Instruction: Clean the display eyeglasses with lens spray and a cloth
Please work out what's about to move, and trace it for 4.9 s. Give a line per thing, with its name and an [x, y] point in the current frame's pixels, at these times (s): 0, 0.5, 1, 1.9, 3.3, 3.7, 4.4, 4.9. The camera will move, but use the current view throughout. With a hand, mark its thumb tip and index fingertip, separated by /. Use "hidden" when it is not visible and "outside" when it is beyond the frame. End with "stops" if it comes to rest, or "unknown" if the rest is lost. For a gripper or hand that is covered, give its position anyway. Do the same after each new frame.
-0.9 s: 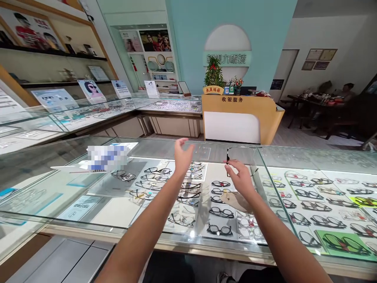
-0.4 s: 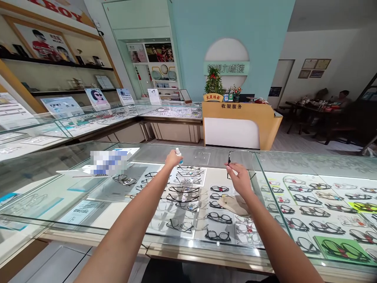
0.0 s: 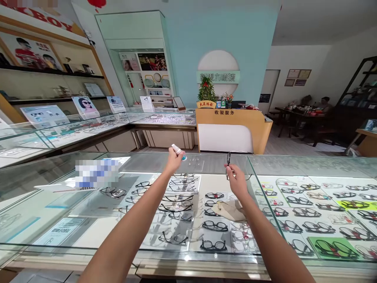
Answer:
small white spray bottle: [178, 152] [197, 169] [203, 171] [197, 165] hidden [167, 168] stops
black round-frame eyeglasses: [228, 164] [224, 166] [211, 176] [221, 167] [227, 164] [234, 161] [233, 161] [231, 162]
beige cleaning cloth: [229, 211] [229, 211] [229, 211] [229, 211] [229, 211] [241, 210] [220, 181] [209, 173]
left hand: [185, 152]/[179, 150] [187, 156]/[200, 172] [203, 165]/[205, 175] [197, 162]/[198, 169] [174, 160]/[158, 151] [236, 212]/[236, 209] [220, 180]/[219, 179] [206, 164]/[209, 168]
right hand: [228, 167]/[223, 167] [224, 168]/[219, 169] [212, 176]/[206, 181] [223, 168]/[216, 169] [229, 165]/[223, 165] [235, 161]/[229, 162] [235, 162]/[229, 162] [233, 163]/[227, 163]

